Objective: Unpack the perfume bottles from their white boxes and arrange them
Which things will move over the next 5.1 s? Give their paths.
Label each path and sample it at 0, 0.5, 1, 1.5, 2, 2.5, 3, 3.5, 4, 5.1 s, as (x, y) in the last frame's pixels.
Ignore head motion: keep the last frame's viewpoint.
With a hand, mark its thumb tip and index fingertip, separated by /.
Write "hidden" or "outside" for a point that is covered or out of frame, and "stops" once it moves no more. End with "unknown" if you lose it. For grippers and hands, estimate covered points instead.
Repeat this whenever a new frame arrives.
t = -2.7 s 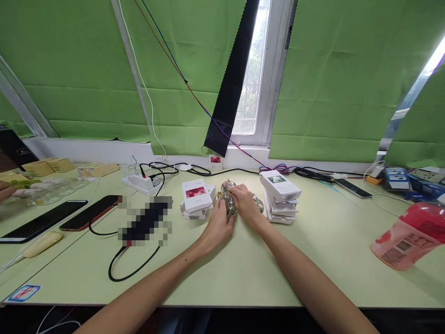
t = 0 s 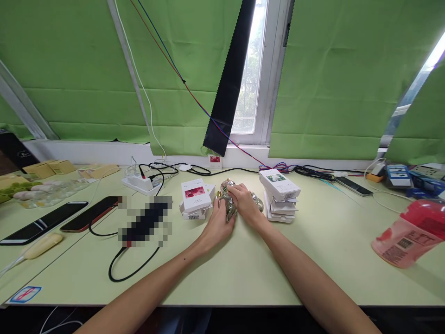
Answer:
right hand: (229, 191)/(223, 194) (229, 192)/(224, 190) (229, 192)/(224, 189) (231, 192)/(225, 185) (240, 192)/(238, 195) (246, 205)/(242, 207) (250, 203)/(245, 200) (250, 201)/(245, 194) (248, 206)/(244, 190) (259, 209)/(252, 202)

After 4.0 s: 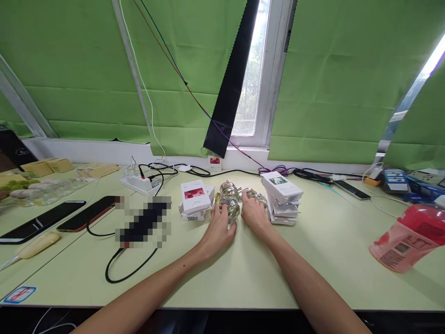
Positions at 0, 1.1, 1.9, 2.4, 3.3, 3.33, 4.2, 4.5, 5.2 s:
right hand: (247, 208)/(243, 192) (258, 211)/(251, 204) (239, 213)/(236, 212) (239, 212)/(237, 213) (240, 209)/(238, 210) (240, 209)/(238, 210) (240, 206)/(237, 205) (239, 203)/(234, 204) (238, 196)/(235, 200)

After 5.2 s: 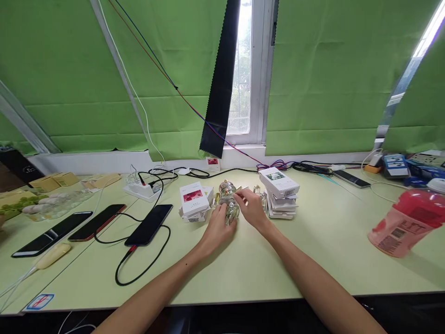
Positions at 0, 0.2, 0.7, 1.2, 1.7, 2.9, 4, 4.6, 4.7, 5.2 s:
right hand: (235, 195)/(233, 199) (233, 196)/(230, 200) (230, 200)/(226, 204) (231, 200)/(228, 204) (233, 200)/(229, 203) (233, 201)/(231, 205) (232, 206)/(235, 207) stops

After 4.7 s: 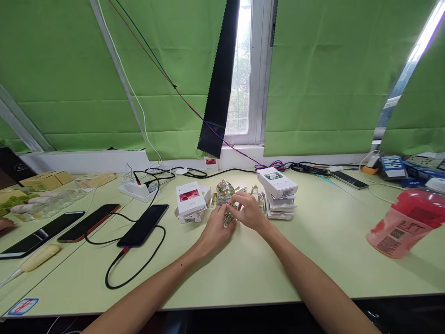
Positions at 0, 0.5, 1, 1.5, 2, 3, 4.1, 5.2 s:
right hand: (229, 205)/(232, 209) (229, 204)/(232, 211) (230, 205)/(233, 210) (230, 205)/(232, 211) (230, 205)/(234, 211) (231, 204)/(235, 210) (231, 204)/(233, 210) (240, 189)/(238, 195)

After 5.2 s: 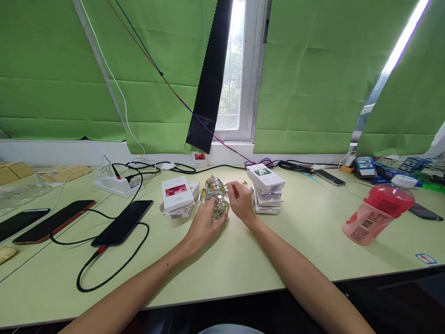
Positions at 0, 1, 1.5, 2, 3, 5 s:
left hand: (224, 214)/(220, 208) (219, 213)/(220, 201) (211, 212)/(210, 196) (209, 213)/(209, 207) (207, 212)/(209, 203) (202, 212)/(209, 203)
right hand: (229, 185)/(227, 191) (234, 184)/(230, 182) (233, 185)/(229, 183) (230, 186)/(226, 185) (229, 188)/(226, 187) (229, 189)/(225, 189)

